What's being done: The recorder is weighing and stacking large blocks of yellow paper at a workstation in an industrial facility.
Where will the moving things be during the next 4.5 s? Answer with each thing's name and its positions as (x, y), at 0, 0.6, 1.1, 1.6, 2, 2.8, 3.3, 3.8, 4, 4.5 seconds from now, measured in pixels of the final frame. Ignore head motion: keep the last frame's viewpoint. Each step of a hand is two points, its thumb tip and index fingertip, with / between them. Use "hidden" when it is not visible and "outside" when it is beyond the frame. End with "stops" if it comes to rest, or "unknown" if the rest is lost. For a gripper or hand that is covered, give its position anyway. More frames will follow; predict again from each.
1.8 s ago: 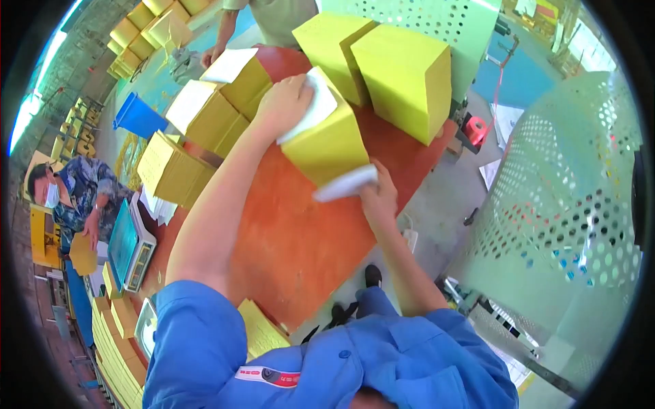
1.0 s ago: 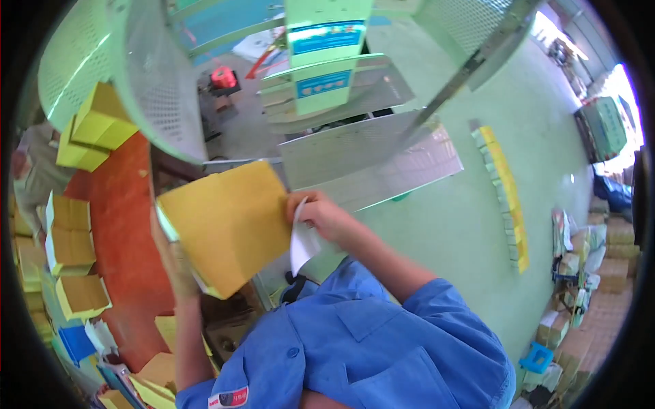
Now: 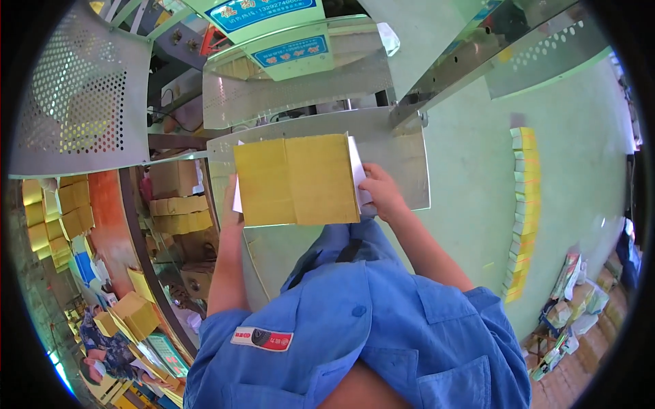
yellow paper stack: (297, 180) (300, 181) (298, 181) (306, 182) (305, 181) (302, 169) (348, 130) (341, 125) (345, 125) (347, 128)
white paper sheet: (237, 194) (241, 210) (243, 212) (251, 214) (252, 213) hidden hidden hidden hidden hidden
white paper sheet: (358, 172) (358, 151) (356, 152) hidden hidden (363, 137) (419, 134) hidden hidden hidden
left hand: (234, 176)/(251, 170) (237, 190)/(250, 173) (238, 193)/(247, 171) (246, 197)/(253, 172) (248, 196)/(252, 171) (247, 166)/(263, 158) (302, 160)/(300, 146) (290, 153)/(299, 134) (288, 155)/(297, 141) (298, 159)/(302, 146)
right hand: (359, 183)/(356, 169) (358, 179)/(357, 166) (360, 174)/(355, 165) (368, 176)/(359, 170) (365, 178)/(356, 173) (362, 160)/(354, 153) (406, 138)/(410, 129) (341, 132)/(340, 86) (274, 148)/(262, 84) (432, 159)/(436, 135)

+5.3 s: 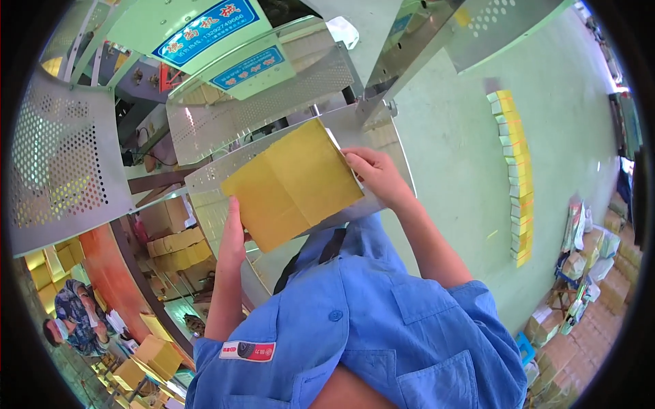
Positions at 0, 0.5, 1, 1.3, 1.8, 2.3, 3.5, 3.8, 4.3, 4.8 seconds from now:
yellow paper stack: (293, 185) (293, 185) (293, 187) (284, 167) (278, 117) (286, 118) (287, 123) (284, 150) (287, 151) (318, 204)
white paper sheet: (337, 143) (332, 142) hidden hidden hidden hidden hidden hidden hidden (373, 187)
left hand: (232, 200)/(254, 199) (231, 201)/(253, 199) (246, 210)/(248, 191) (239, 186)/(248, 164) (234, 135)/(247, 118) (244, 139)/(253, 124) (242, 144)/(256, 133) (240, 175)/(243, 172) (230, 160)/(238, 157) (278, 172)/(287, 169)
right hand: (349, 157)/(339, 156) (349, 161)/(344, 158) (351, 154)/(343, 140) (347, 138)/(335, 123) (334, 93)/(325, 82) (339, 94)/(329, 84) (334, 104)/(326, 96) (335, 142)/(343, 145) (340, 136)/(338, 142) (372, 191)/(367, 182)

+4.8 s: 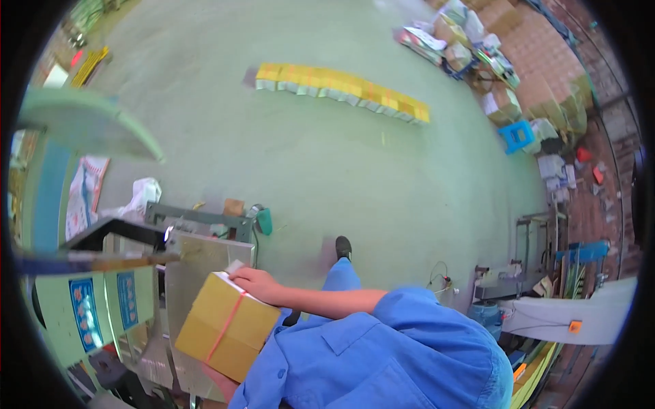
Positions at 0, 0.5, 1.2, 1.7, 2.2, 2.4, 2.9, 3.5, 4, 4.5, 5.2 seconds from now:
yellow paper stack: (227, 325) (358, 196) (279, 82) (256, 57) (243, 71) (247, 76) (247, 76) hidden hidden hidden hidden
left hand: (196, 336)/(201, 326) (312, 189)/(315, 189) (240, 82)/(255, 85) (234, 67)/(243, 69) (232, 80)/(237, 80) (238, 84)/(243, 84) (242, 131)/(240, 140) (325, 70)/(322, 80) (471, 6)/(469, 4) unknown
right hand: (235, 280)/(231, 277) (374, 173)/(363, 177) (295, 71)/(293, 80) (259, 51)/(259, 57) (242, 65)/(242, 67) (248, 72)/(248, 73) (271, 76)/(271, 75) (256, 110)/(256, 114) (285, 168)/(281, 171) (291, 280)/(288, 279) (312, 352)/(311, 348)

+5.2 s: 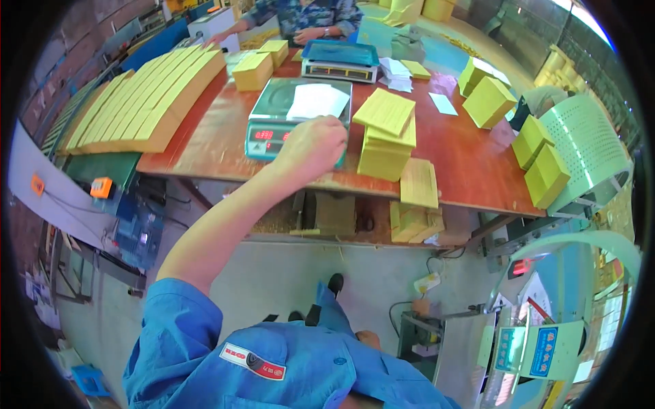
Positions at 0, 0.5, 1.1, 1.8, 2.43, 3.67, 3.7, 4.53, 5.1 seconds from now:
white paper sheet: hidden hidden hidden (327, 91) (281, 61) (292, 69) (300, 77) (575, 141) (555, 163)
white paper sheet: hidden hidden hidden hidden (275, 83) (296, 78) (314, 79) (503, 190) (502, 189)
left hand: (337, 150)/(342, 140) (325, 105)/(325, 106) (330, 103)/(330, 103) (327, 97)/(327, 102) (276, 75)/(286, 64) (278, 73)/(284, 69) (283, 71)/(290, 69) (567, 130)/(569, 115) (548, 153)/(550, 140)
right hand: (356, 333)/(354, 331) (342, 224)/(339, 222) (338, 130)/(344, 127) (322, 111)/(325, 104) (326, 118)/(341, 115) (330, 108)/(335, 100) (338, 109)/(343, 102) (503, 196)/(508, 195) (501, 195)/(508, 194)

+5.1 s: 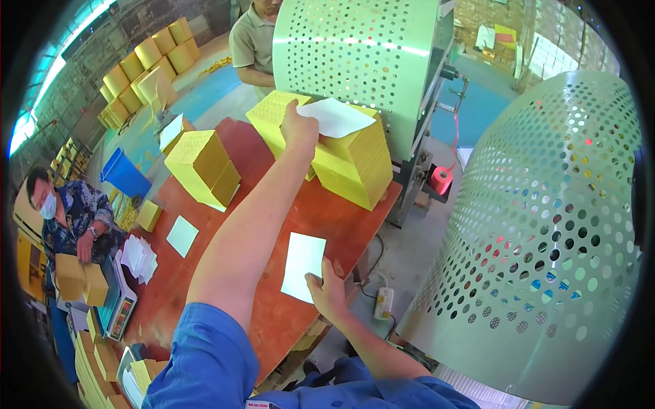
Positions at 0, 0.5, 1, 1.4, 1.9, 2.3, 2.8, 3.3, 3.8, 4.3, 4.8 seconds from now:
yellow paper stack: (353, 158) (353, 158) (353, 158) (354, 158) (360, 181) (314, 269) (317, 273) (353, 393) (469, 397) (460, 395) (472, 397)
white paper sheet: (336, 117) (339, 122) (334, 117) (352, 123) (357, 146) (306, 284) (306, 258) (302, 406) hidden hidden hidden
white paper sheet: (304, 267) (302, 269) (338, 253) (361, 244) (364, 256) (362, 338) (358, 325) outside outside (499, 406) hidden
left hand: (309, 125)/(296, 102) (307, 125)/(300, 117) (296, 107)/(277, 93) (353, 110)/(343, 112) (361, 135)/(358, 128) (315, 264)/(336, 242) (301, 249)/(290, 217) (314, 404)/(315, 375) (444, 399)/(448, 384) (432, 390)/(435, 380) (460, 401)/(461, 390)
right hand: (310, 275)/(318, 258) (308, 278)/(314, 271) (348, 266)/(348, 257) (373, 246)/(383, 226) (378, 259)/(381, 238) (391, 317)/(367, 328) (362, 317)/(354, 307) outside outside outside/(500, 398) (500, 404)/(502, 396)

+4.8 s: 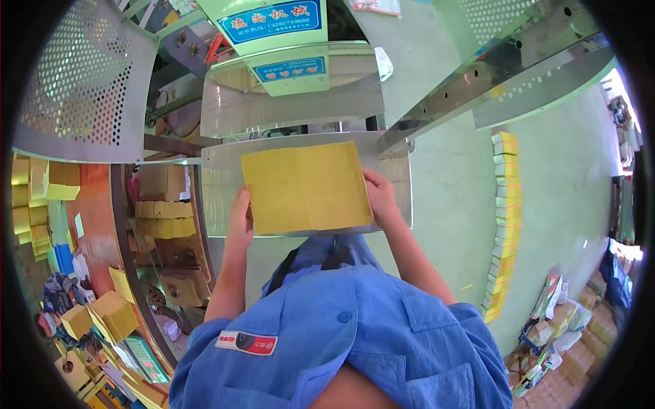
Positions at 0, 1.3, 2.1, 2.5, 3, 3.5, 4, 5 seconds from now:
yellow paper stack: (307, 188) (313, 180) (348, 145) (337, 144) (346, 145) (321, 162) (320, 168) (326, 128)
white paper sheet: hidden (374, 150) hidden hidden hidden (380, 115) hidden hidden
left hand: (243, 193)/(256, 182) (253, 179)/(266, 169) (293, 162)/(295, 144) (287, 160)/(299, 145) (286, 165)/(295, 149) (248, 165)/(267, 157) (252, 166)/(266, 167) (277, 132)/(280, 118)
right hand: (358, 183)/(353, 171) (359, 172)/(354, 162) (418, 172)/(418, 160) (344, 140)/(348, 98) (416, 179)/(424, 162) (371, 167)/(380, 159) (381, 156)/(369, 161) (378, 126)/(372, 113)

